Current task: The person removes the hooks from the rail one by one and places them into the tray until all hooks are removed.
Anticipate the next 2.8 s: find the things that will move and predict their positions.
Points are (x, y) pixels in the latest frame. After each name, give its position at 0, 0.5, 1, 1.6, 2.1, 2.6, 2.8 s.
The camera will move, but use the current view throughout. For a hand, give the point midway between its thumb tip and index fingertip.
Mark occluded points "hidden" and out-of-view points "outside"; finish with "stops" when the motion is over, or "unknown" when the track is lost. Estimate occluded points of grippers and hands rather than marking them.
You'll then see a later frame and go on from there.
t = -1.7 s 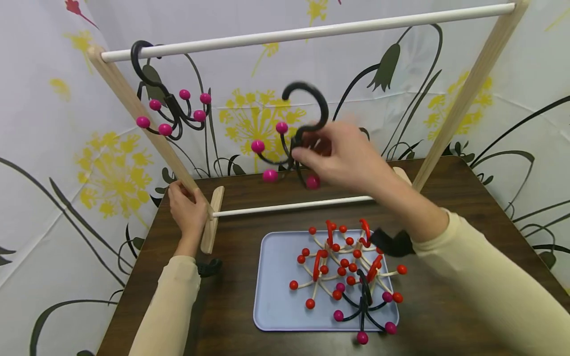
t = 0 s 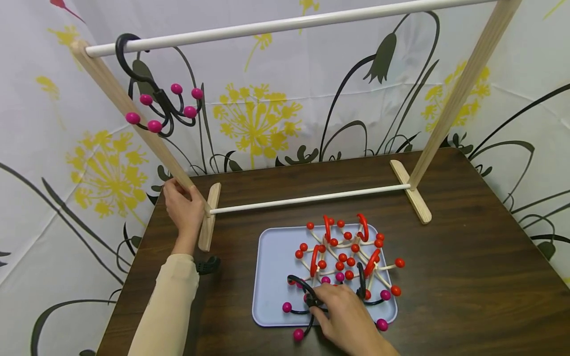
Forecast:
right hand: (298, 304) (300, 296) (302, 297) (325, 253) (266, 172) (191, 112) (179, 114)

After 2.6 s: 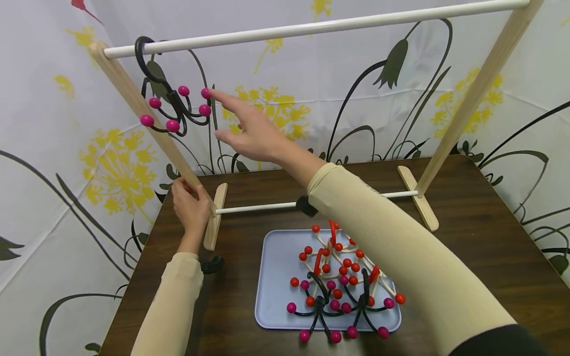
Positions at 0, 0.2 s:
right hand: (203, 113) (191, 116)

